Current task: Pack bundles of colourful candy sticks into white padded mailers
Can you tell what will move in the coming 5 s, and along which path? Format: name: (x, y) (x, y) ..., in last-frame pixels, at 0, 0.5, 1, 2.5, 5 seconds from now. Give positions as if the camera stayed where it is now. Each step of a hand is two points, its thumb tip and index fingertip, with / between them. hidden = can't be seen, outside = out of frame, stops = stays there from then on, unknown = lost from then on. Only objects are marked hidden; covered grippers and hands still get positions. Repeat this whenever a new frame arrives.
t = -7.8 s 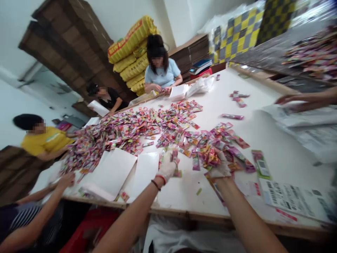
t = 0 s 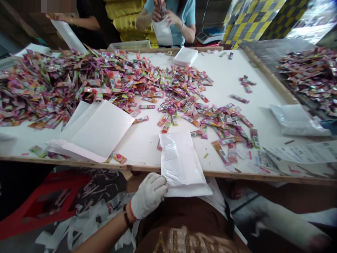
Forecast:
white padded mailer: (181, 164) (180, 162) (177, 155) (292, 66) (292, 66)
bundle of colourful candy sticks: hidden hidden hidden (182, 120) (186, 143)
left hand: (164, 188)/(167, 190) (167, 187)/(172, 186) (161, 168)/(156, 173) (182, 114)/(178, 109) (192, 140)/(189, 134)

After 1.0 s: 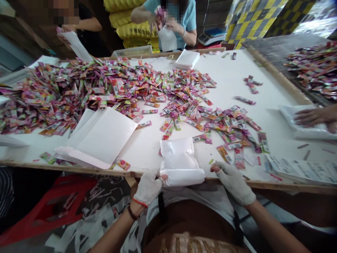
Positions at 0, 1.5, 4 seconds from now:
white padded mailer: (181, 162) (301, 67) (301, 67)
bundle of colourful candy sticks: hidden (185, 125) (189, 149)
left hand: (164, 175)/(159, 181) (184, 119)/(180, 114) (195, 146)/(192, 139)
right hand: (214, 167)/(211, 170) (187, 123)/(186, 117) (206, 131)/(211, 128)

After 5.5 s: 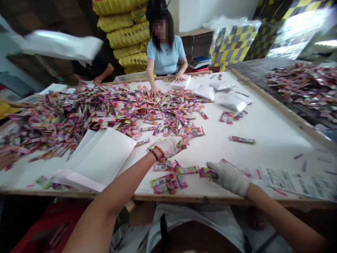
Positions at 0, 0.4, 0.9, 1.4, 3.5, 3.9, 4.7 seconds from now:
bundle of colourful candy sticks: (174, 172) (172, 170) (168, 172) (170, 168) (178, 169) (180, 170) (204, 172)
white padded mailer: (102, 159) (102, 159) (102, 159) (102, 159) (102, 159) (105, 158) (174, 157)
left hand: (180, 148)/(180, 144) (165, 163)/(170, 157) (156, 161)/(162, 147) (162, 171)/(164, 164) (161, 159)/(169, 156) (99, 171)/(99, 165) (192, 166)/(195, 168)
right hand: (213, 176)/(207, 169) (228, 168)/(227, 168) (218, 162)/(215, 156) (167, 159)/(168, 156) (175, 167)/(174, 162) (180, 165)/(176, 158) (210, 184)/(204, 168)

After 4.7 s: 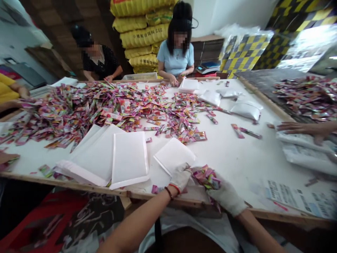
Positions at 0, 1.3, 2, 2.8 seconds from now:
bundle of colourful candy sticks: (205, 178) hidden (199, 177) (196, 166)
white padded mailer: (175, 159) (171, 159) (172, 157) (167, 155)

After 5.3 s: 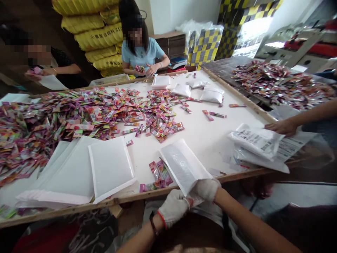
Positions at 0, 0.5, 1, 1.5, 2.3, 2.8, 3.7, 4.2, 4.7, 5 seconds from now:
white padded mailer: (184, 169) (187, 180) (184, 179) (182, 181) (179, 171) (214, 120) (251, 110) stops
bundle of colourful candy sticks: hidden hidden hidden hidden (166, 128) (166, 128) (174, 147) (178, 150) (175, 146) (174, 146)
left hand: (191, 201)/(188, 209) (180, 197)/(176, 208) (171, 198)/(173, 208) (159, 203)/(164, 191) (164, 181)/(157, 180) (157, 146)/(152, 139) (165, 152)/(166, 140) (169, 154)/(165, 153) (161, 139)/(157, 137) (159, 141)/(158, 140)
right hand: (186, 186)/(189, 192) (169, 169)/(166, 154) (179, 215)/(177, 220) (222, 201)/(210, 192) (199, 177)/(200, 177) (210, 132)/(210, 128) (194, 139)/(197, 140) (204, 148)/(207, 152) (198, 135)/(198, 134) (191, 135)/(192, 135)

